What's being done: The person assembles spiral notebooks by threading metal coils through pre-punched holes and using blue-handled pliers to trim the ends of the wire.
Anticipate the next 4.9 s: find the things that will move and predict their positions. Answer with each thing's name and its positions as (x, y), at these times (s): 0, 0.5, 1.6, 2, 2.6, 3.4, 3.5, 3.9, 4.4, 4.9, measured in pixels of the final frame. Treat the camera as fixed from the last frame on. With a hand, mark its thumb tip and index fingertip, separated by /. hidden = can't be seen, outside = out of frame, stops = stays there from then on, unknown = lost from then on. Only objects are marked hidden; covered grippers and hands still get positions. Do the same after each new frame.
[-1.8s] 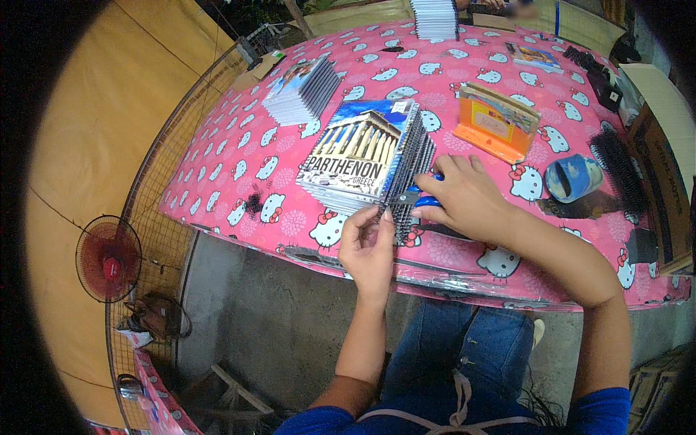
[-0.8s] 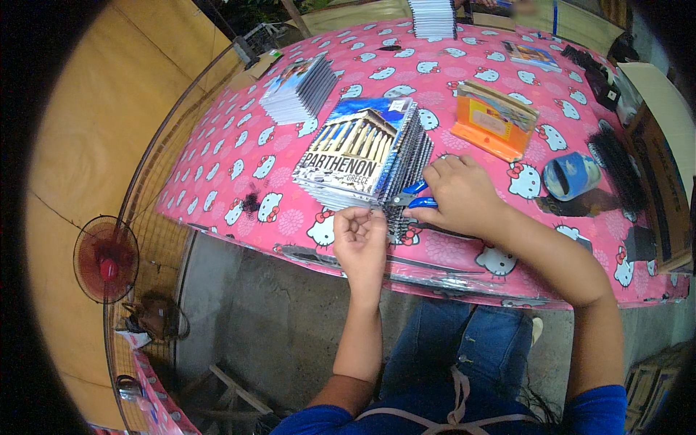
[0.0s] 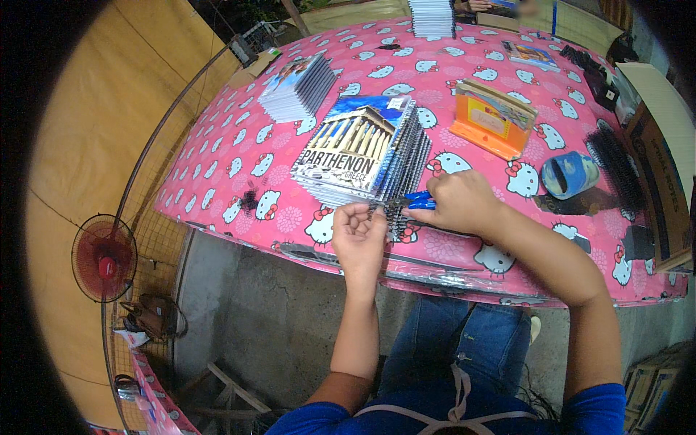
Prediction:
blue-handled pliers: (415, 201) (421, 206) (421, 213) (423, 216) (428, 219) (470, 203) (466, 204) (466, 203) (413, 205) (405, 198)
bunch of black wire clippings: (370, 215) (371, 216) (382, 225) (385, 230) (384, 233) (266, 213) (252, 207) stops
left hand: (380, 210)/(362, 205) (382, 215)/(363, 209) (394, 222)/(375, 216) (400, 224)/(381, 217) (397, 230)/(380, 224) (278, 209)/(269, 207) (260, 208)/(251, 206) (264, 201)/(246, 196) (410, 148)/(405, 111) (413, 161)/(413, 148)
right hand: (414, 217)/(443, 199) (418, 224)/(445, 203) (419, 227)/(447, 206) (423, 232)/(448, 209) (431, 237)/(454, 215) (464, 218)/(480, 188) (458, 220)/(474, 189) (459, 218)/(475, 182) (415, 224)/(425, 198) (408, 204)/(416, 199)

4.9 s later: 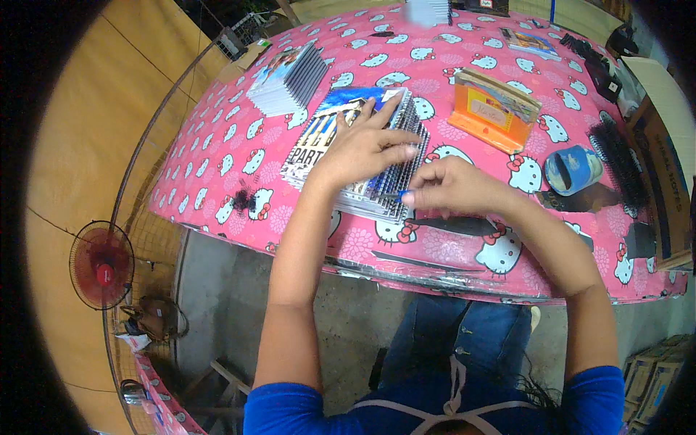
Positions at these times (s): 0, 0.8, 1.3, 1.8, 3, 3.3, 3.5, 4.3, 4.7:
blue-handled pliers: (402, 197) (417, 217) (429, 213) (438, 207) (446, 192) (444, 192) (446, 190) (419, 201) (414, 198)
left hand: (410, 157)/(410, 142) (407, 181)/(395, 166) (407, 172)/(395, 163) (390, 181)/(391, 167) (480, 285)/(473, 287) (485, 288)/(478, 287) (494, 312)/(489, 299) (401, 164)/(402, 106) unknown
right hand: (406, 204)/(413, 197) (405, 200)/(415, 219) (432, 227)/(434, 196) (441, 222)/(442, 189) (444, 212)/(448, 178) (443, 211)/(447, 179) (440, 208)/(444, 177) (420, 219)/(418, 185) (417, 218)/(413, 186)

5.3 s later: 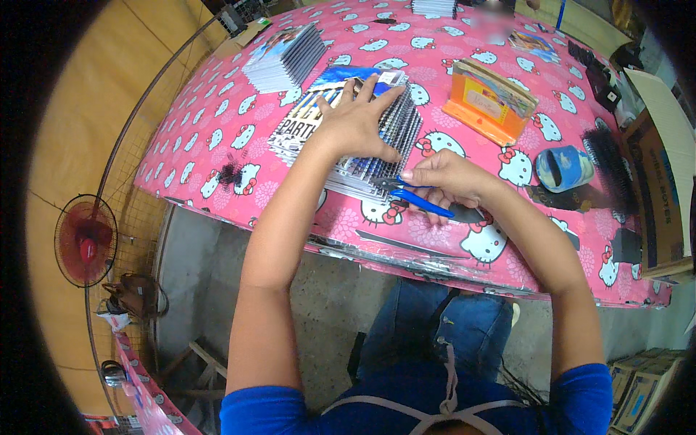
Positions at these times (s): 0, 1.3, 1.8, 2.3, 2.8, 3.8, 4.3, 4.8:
blue-handled pliers: (414, 197) (419, 185) (421, 202) (412, 190) (425, 203) (415, 194) (421, 198) (429, 204)
right hand: (403, 185)/(408, 193) (416, 205)/(418, 172) (405, 187)/(416, 195) (413, 207)/(411, 174) (408, 194)/(422, 200) (419, 210)/(419, 181) (425, 214)/(425, 185) (412, 203)/(427, 202)

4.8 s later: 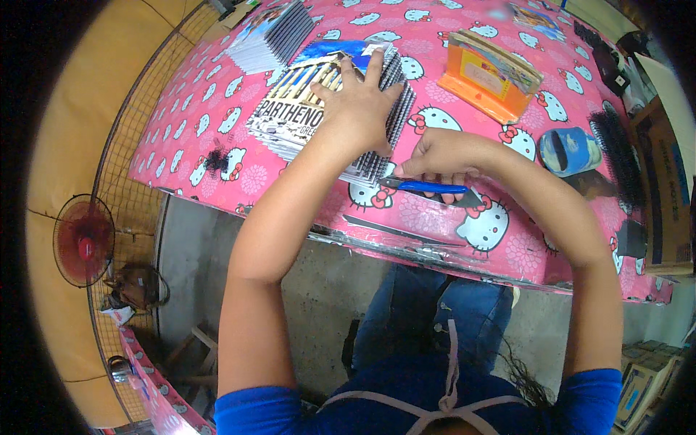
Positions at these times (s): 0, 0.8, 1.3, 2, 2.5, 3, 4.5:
blue-handled pliers: (422, 186) (401, 185) hidden hidden (482, 160) stops
stack of Parthenon spiral notebooks: (316, 94) (316, 94) (321, 97) (351, 97) (369, 86) (298, 51) outside
stack of Parthenon spiral notebooks with grey back cover: hidden hidden (315, 164) (315, 164) (315, 164) (315, 164) (341, 113)
left hand: (379, 150)/(400, 86) (398, 146)/(412, 72) (292, 76)/(310, 98) (346, 98)/(325, 105) (361, 96)/(360, 98) (300, 96)/(277, 67) (338, 103)/(345, 108)
right hand: (404, 185)/(421, 183) (405, 192)/(424, 178) (382, 153)/(335, 112) (424, 163)/(413, 95) (399, 72)/(391, 90) (345, 92)/(376, 31) (368, 88)/(371, 98)

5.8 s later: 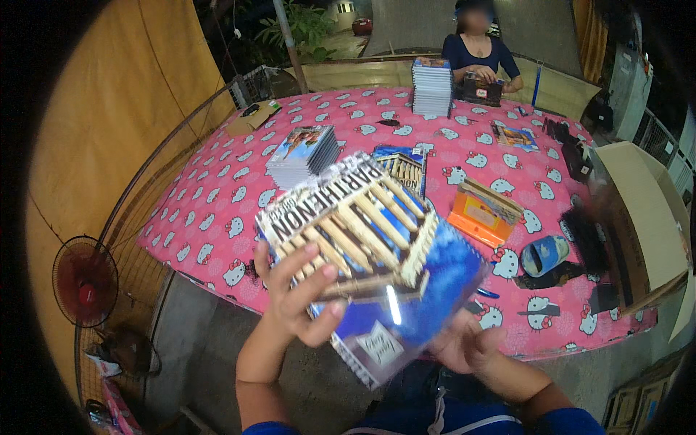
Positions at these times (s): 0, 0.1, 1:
stack of Parthenon spiral notebooks with grey back cover: (370, 261) (363, 236) (409, 183)
left hand: (340, 300)/(339, 305) (342, 276)/(343, 284) (363, 189)/(374, 182)
right hand: (508, 308)/(421, 273) (506, 299)/(423, 261) (445, 133)/(424, 154)

